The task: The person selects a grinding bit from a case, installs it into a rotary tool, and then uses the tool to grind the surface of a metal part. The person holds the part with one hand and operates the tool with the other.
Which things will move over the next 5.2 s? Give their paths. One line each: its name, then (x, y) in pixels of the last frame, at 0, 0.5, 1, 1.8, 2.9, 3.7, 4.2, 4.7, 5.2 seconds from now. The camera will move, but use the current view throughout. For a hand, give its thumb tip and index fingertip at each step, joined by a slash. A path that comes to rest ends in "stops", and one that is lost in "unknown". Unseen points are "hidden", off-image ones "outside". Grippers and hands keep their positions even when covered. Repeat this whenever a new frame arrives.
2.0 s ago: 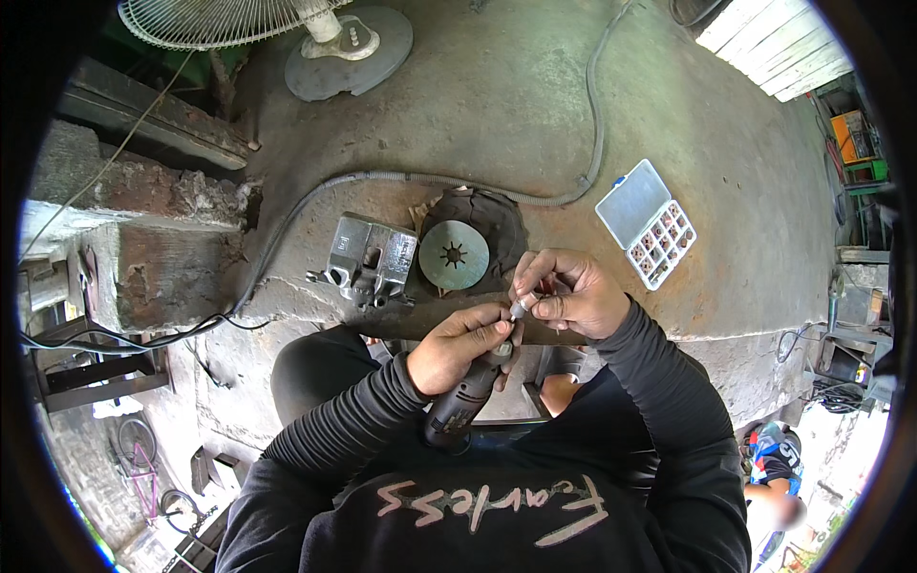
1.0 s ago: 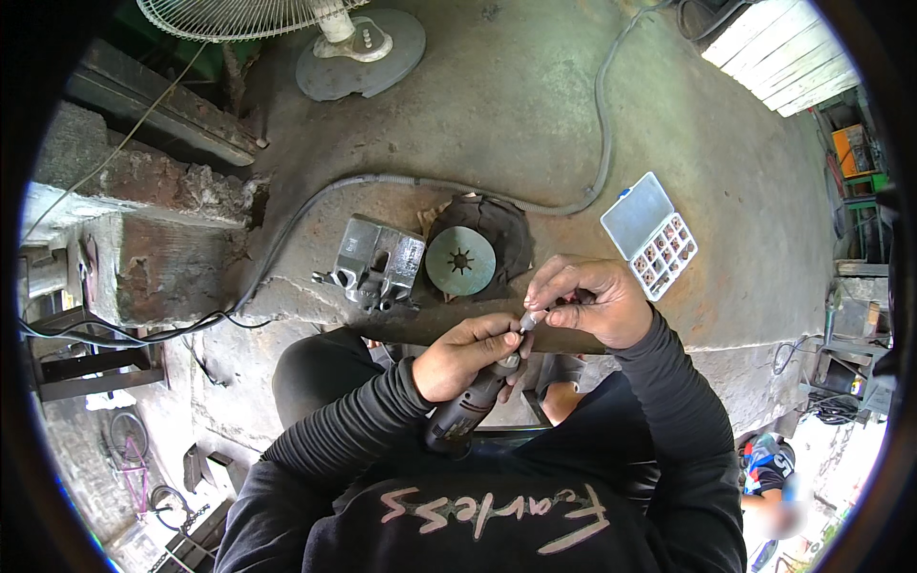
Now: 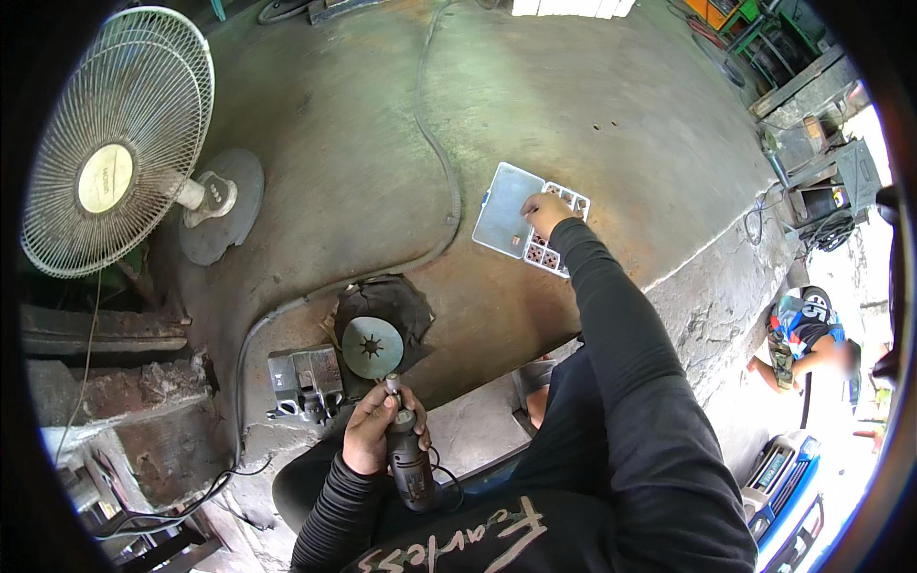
dark gray rotary tool: (407, 456) (408, 453) (408, 452) (409, 452) (395, 476) (411, 498) stops
pink sanding band: hidden hidden hidden hidden (490, 211) (433, 394) (422, 390) (415, 388) (410, 389)
left hand: (388, 394)/(409, 405) (389, 392)/(409, 403) (390, 393)/(411, 403) (392, 391)/(411, 400) (385, 408)/(405, 420) (421, 424)/(440, 436) (416, 414)/(439, 423) (412, 412)/(437, 417) (408, 412)/(428, 422)
right hand: (524, 215)/(523, 211) (549, 218)/(548, 212) (544, 220)/(545, 214) (546, 220)/(553, 209) (491, 210)/(492, 208) (431, 389)/(423, 390) (422, 378)/(409, 381) (416, 389)/(406, 383) (412, 389)/(403, 385)

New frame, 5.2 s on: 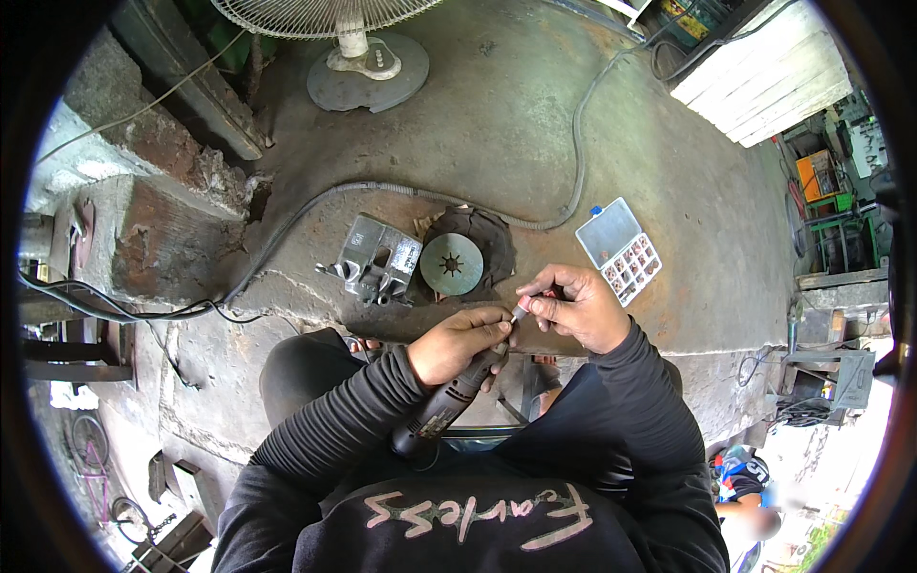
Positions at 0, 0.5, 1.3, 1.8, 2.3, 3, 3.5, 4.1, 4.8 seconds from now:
dark gray rotary tool: (450, 403) (453, 398) (462, 412) (448, 430) (437, 441) (436, 438) (434, 438) (459, 402) (462, 400)
small red-handled screwdriver: (550, 294) (550, 291) (658, 306) (660, 323) (629, 347) (585, 375) (596, 361) (631, 246) hidden
pink sanding band: (524, 304) (525, 303) (512, 378) (482, 428) (478, 434) (472, 443) (471, 441) (533, 355) (544, 338)
left hand: (505, 323)/(512, 342) (504, 319)/(518, 339) (487, 383)/(487, 425) (460, 418)/(460, 454) (448, 441)/(467, 468) (446, 435)/(470, 447) (444, 424)/(455, 441) (506, 359)/(507, 398) (521, 346)/(530, 371)
right hand: (527, 304)/(520, 297) (531, 300)/(519, 290) (704, 277)/(683, 294) (705, 333)/(696, 332) (677, 402)/(671, 371) (670, 397)/(650, 362) (644, 434)/(663, 324) (653, 226)/(613, 219) (488, 273)/(475, 301)

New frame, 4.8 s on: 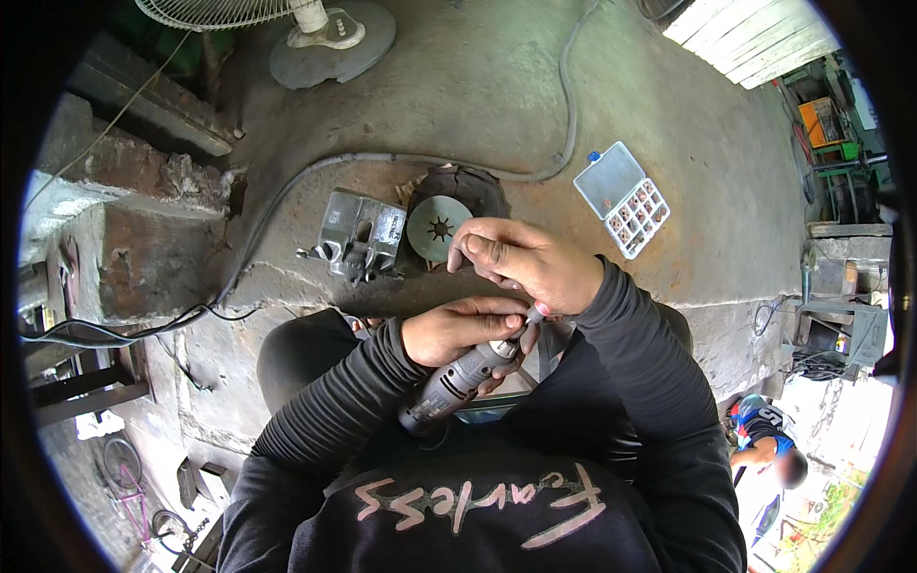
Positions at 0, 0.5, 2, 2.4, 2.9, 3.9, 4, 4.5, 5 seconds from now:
small red-handled screwdriver: hidden hidden (590, 210) (613, 238) (605, 241) (541, 302) (532, 305) stops
pink sanding band: (542, 308) (541, 314) (515, 332) (511, 337) (507, 340) (510, 322) stops
left hand: (516, 317)/(529, 344) (513, 320)/(525, 345) (497, 332)/(508, 374) (492, 339)/(505, 384) (489, 339)/(498, 385) (484, 317)/(504, 355) (485, 321)/(505, 358) (486, 329)/(502, 366) (484, 332)/(491, 365)
right hand: (466, 241)/(460, 272) (464, 251)/(451, 282) (627, 167)/(571, 150) (664, 212)/(624, 181) (650, 221)/(613, 188) (514, 355)/(499, 312) (513, 353)/(499, 317) (517, 348)/(513, 320) (514, 347)/(508, 322)

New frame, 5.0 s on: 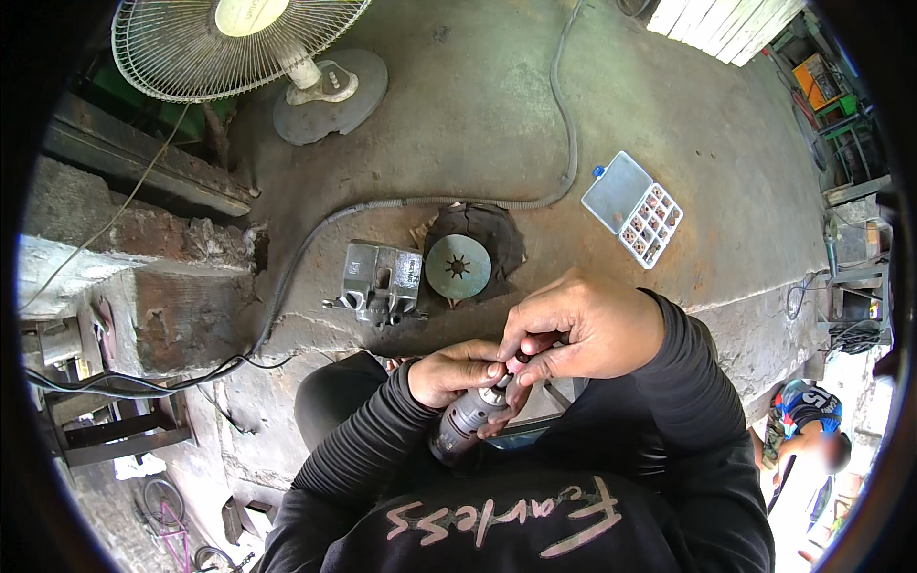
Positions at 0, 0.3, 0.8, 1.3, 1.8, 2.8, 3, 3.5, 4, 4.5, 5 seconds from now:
small red-handled screwdriver: (539, 342) (534, 340) (584, 244) (567, 266) (567, 268) (553, 265) (547, 263) (540, 265) (552, 268) (543, 262) (551, 263)
pink sanding band: (517, 362) (514, 359) (510, 351) (507, 354) (506, 354) (499, 349) (498, 349) (499, 349) (498, 351) (495, 347) (501, 342)
left hand: (495, 368)/(507, 396) (490, 364)/(510, 398) (485, 358)/(517, 387) (482, 361)/(511, 391) (481, 359)/(508, 389) (476, 357)/(504, 383) (474, 355)/(503, 386) (476, 359)/(505, 382) (472, 358)/(500, 384) (474, 355)/(500, 382) (478, 348)/(505, 374)
right hand: (523, 380)/(516, 357) (517, 379)/(510, 347) (616, 202)/(578, 164) (591, 233)/(563, 202) (597, 233)/(548, 197) (563, 244)/(540, 193) (551, 246)/(534, 193) (541, 247)/(526, 197) (549, 244)/(551, 197) (534, 258)/(541, 200) (560, 251)/(553, 195)

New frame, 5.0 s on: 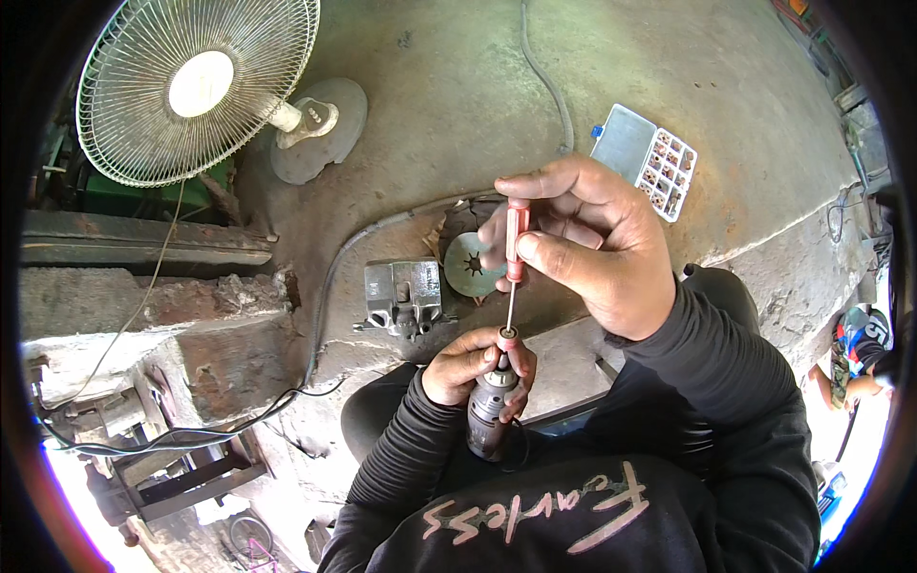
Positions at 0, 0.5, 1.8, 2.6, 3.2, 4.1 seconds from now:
small red-handled screwdriver: (516, 258) (513, 254) (519, 251) (523, 253) (545, 265) (530, 259)
right hand: (523, 243)/(502, 186) (509, 235)/(499, 189) (519, 231)/(519, 184) (507, 239)/(508, 206) (551, 232)/(533, 234) (524, 220)/(517, 217)

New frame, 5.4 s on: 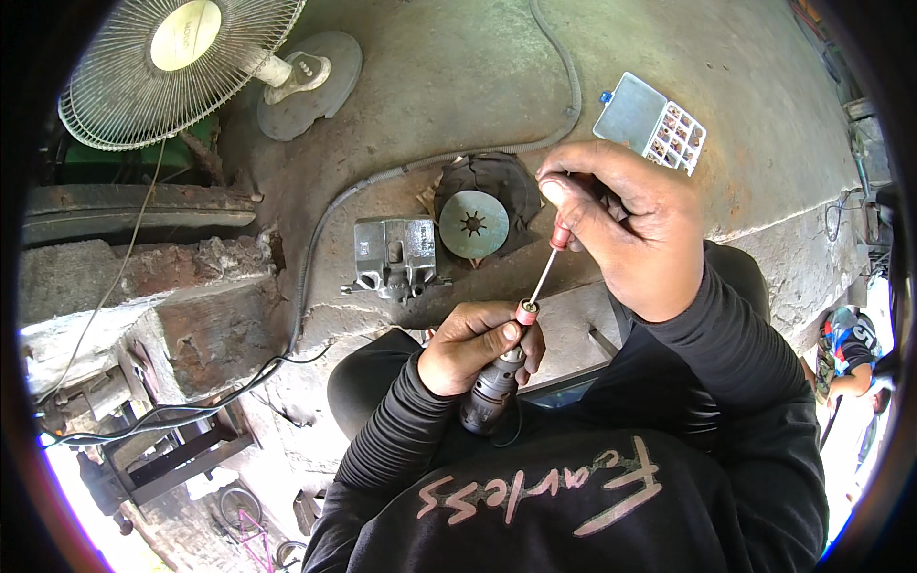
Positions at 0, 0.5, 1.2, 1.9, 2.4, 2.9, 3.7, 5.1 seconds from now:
dark gray rotary tool: (493, 387) (495, 375) (503, 344) (524, 346) (559, 404) (582, 398) (597, 396) (586, 396)
small red-handled screwdriver: (560, 238) (544, 221) (664, 115) (628, 118) stops
pink sanding band: (526, 312) (512, 294) (525, 253) (534, 213) (513, 293) (531, 303) (542, 305) (552, 309)
left hand: (515, 319)/(529, 352) (504, 303)/(523, 327) (530, 318)/(523, 285) (562, 341)/(491, 291) (557, 369)/(512, 327) (596, 407)/(538, 353) (564, 374)/(552, 329) (569, 339)/(574, 331)
right hand: (552, 196)/(539, 178) (560, 152)/(556, 147) (658, 114)/(662, 112) (630, 229)/(582, 211) (560, 401)/(540, 346) (566, 416)/(551, 358) (573, 425)/(560, 357) (588, 356)/(550, 375)

